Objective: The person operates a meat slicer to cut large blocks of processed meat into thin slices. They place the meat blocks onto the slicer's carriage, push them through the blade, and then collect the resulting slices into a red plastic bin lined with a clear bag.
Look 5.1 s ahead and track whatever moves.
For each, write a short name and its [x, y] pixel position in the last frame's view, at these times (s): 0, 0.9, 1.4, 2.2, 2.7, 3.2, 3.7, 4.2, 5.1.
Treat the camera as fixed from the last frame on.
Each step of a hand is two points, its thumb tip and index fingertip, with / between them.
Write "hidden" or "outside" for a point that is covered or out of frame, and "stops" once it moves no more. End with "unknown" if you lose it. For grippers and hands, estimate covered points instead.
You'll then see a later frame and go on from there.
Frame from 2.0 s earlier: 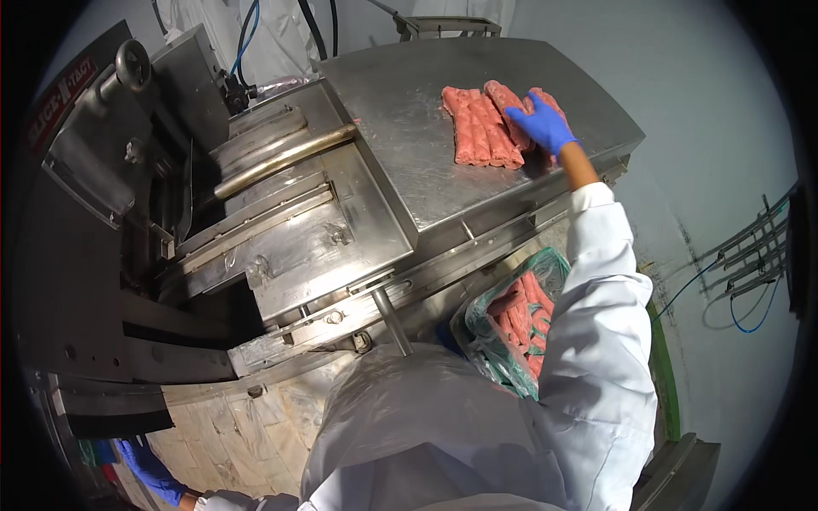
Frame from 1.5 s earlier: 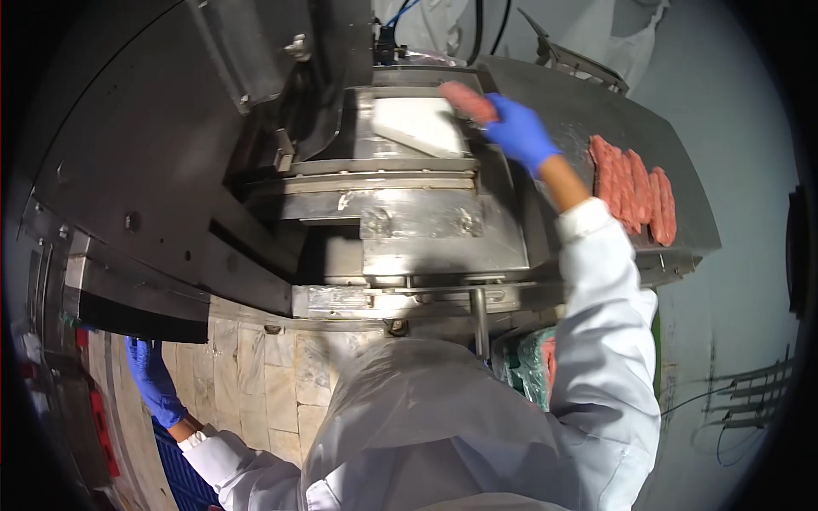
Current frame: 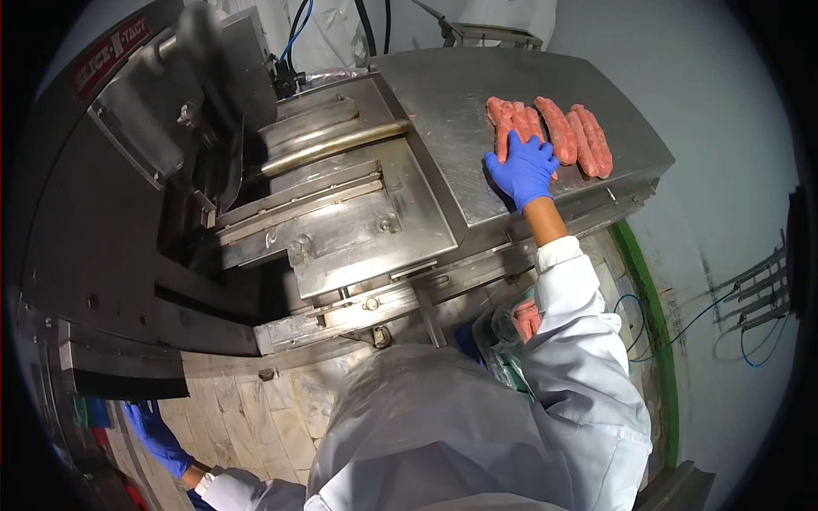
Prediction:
pink meat log: [501, 126] [501, 126] [501, 126] [501, 126] [491, 125] [496, 124] [294, 150] hidden hidden
right hand: [495, 155]/[522, 133] [537, 157]/[542, 135] [535, 138]/[541, 118] [344, 104]/[332, 83] [482, 154]/[497, 115] [503, 153]/[517, 120] [315, 162]/[315, 121] [289, 152]/[284, 127] [549, 138]/[567, 125]

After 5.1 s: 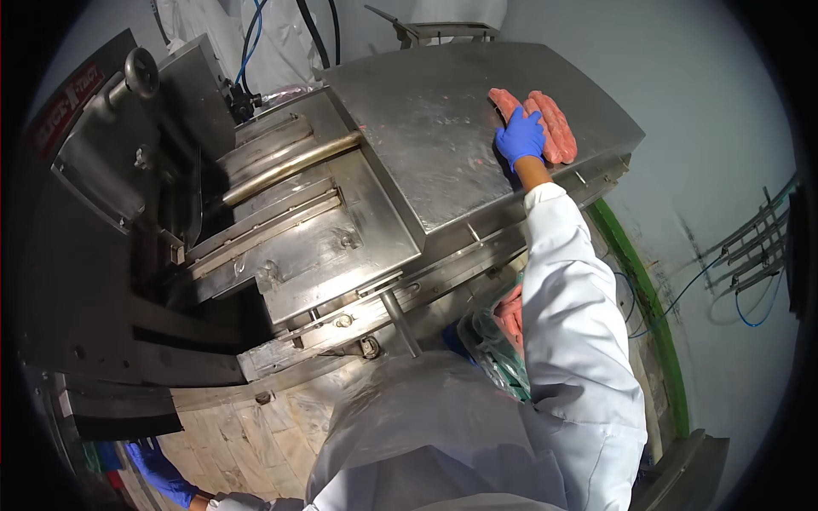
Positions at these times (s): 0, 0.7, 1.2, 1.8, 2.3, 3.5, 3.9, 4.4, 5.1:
pink meat log: [513, 115] [296, 137] hidden hidden hidden hidden hidden hidden hidden
pile of pink meat slices: hidden hidden hidden hidden hidden [60, 349] [92, 297] [110, 290] [97, 301]
left hand: [130, 452]/[125, 433] [148, 456]/[134, 442] [149, 452]/[136, 439] [137, 457]/[127, 438] [152, 479]/[142, 464] [71, 393]/[61, 375] [118, 279]/[123, 263] [141, 293]/[154, 280] [113, 318]/[120, 304]
right hand: [502, 128]/[520, 112] [311, 158]/[307, 130] [254, 171]/[248, 152] [522, 118]/[523, 96] [294, 454]/[265, 450] [125, 381]/[114, 376] [127, 366]/[126, 360] [133, 364]/[135, 357] [146, 357]/[152, 352]

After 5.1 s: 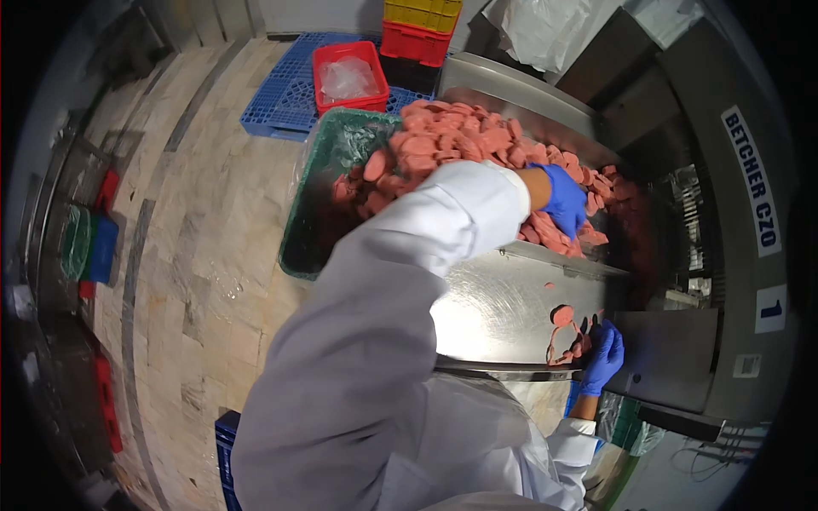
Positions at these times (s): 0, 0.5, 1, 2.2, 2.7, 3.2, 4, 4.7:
pile of pink meat slices: [479, 156] [448, 192] [510, 200] [585, 216] [598, 209] [587, 213] [576, 212] [585, 211]
left hand: [568, 243]/[571, 229] [464, 202]/[496, 194] [492, 172]/[514, 165] [641, 214]/[654, 192] [615, 218]/[615, 207] [631, 229]/[637, 211] [622, 216]/[625, 211] [633, 211]/[635, 199]
right hand: [610, 333]/[606, 325] [609, 333]/[607, 324] [605, 332]/[606, 324] [593, 330]/[597, 323] [589, 333]/[593, 324] stops

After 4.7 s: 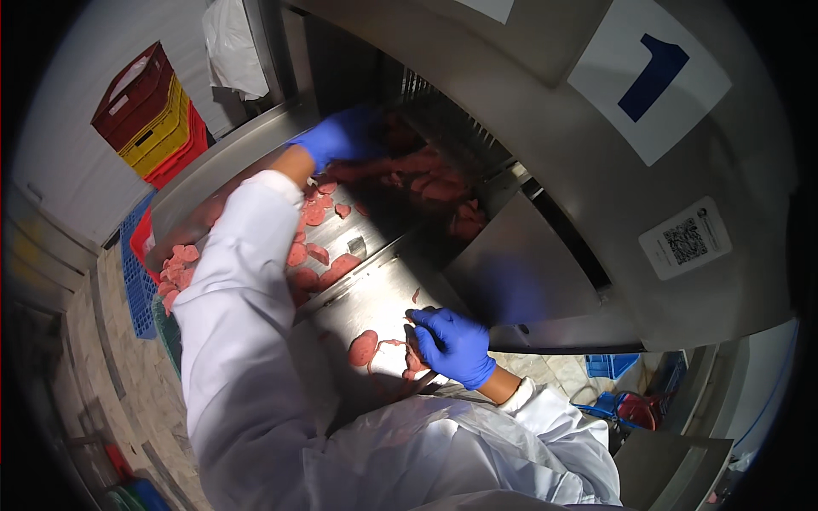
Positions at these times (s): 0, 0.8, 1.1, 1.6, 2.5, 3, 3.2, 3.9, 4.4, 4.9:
pile of pink meat slices: [320, 217] [254, 218] [330, 214] [262, 213] [284, 207] [261, 217] [265, 212] [266, 205] [259, 214] [264, 222]
left hand: [380, 151]/[378, 134] [393, 127]/[392, 118] [371, 144]/[365, 138] [463, 212]/[464, 201] [429, 220]/[437, 213] [448, 200]/[464, 189] [430, 194]/[440, 182] [405, 210]/[421, 198] [446, 201]/[453, 198] [465, 197]/[471, 202]

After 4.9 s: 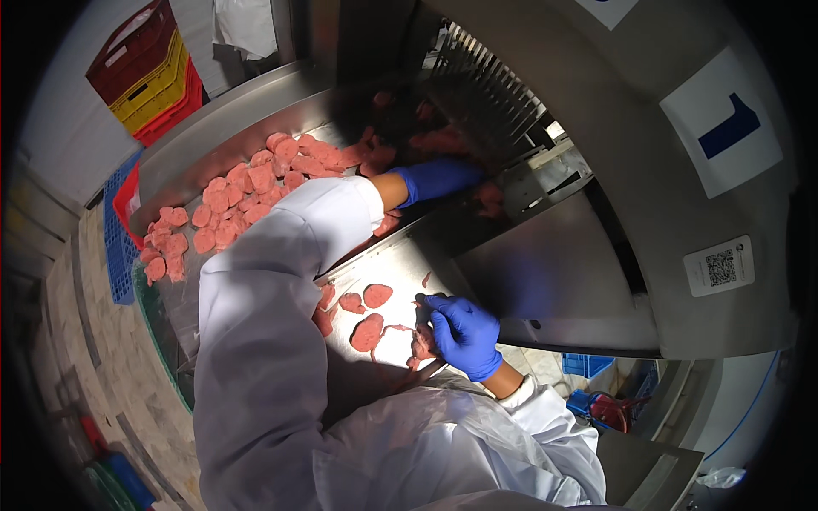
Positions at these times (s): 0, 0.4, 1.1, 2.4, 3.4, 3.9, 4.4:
pile of pink meat slices: [262, 188] [258, 190] [275, 208] [275, 208] hidden hidden hidden
left hand: [482, 183]/[486, 188] [506, 218]/[511, 212] [370, 305]/[388, 282] [136, 330]/[106, 312] [603, 371]/[621, 362] [629, 274]/[639, 260] [637, 238]/[643, 222]
right hand: [438, 313]/[430, 300] [437, 312]/[431, 300] [420, 330]/[417, 308] [454, 305]/[452, 290] [619, 368]/[632, 351] [628, 316]/[633, 306] [649, 296]/[654, 291]

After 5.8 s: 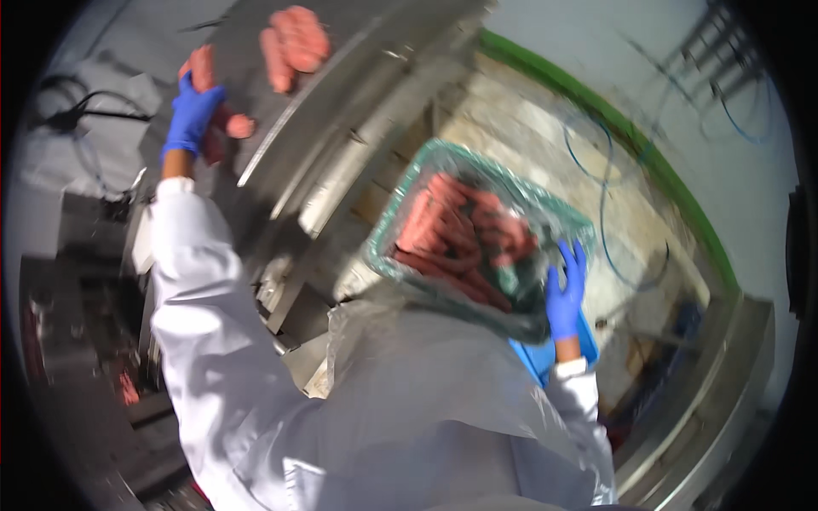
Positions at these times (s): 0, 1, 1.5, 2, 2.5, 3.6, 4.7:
bunch of pink meat logs: [501, 227] [510, 247] [192, 119] [186, 143] stops
bunch of pink meat logs: [422, 225] [422, 225] [422, 225] [422, 225] [429, 218] [448, 216] [143, 272]
left hand: [217, 93]/[199, 78] [510, 262]/[520, 245] [223, 134]/[181, 110] [394, 138]/[383, 103] [438, 225]/[436, 193] [457, 209]/[431, 167] [192, 483]/[183, 480]
right hand: [554, 270]/[562, 246] [554, 357]/[571, 340] [537, 253]/[540, 224] [519, 279]/[528, 253] [535, 325]/[545, 301] [472, 268]/[490, 228] [149, 286]/[138, 270]

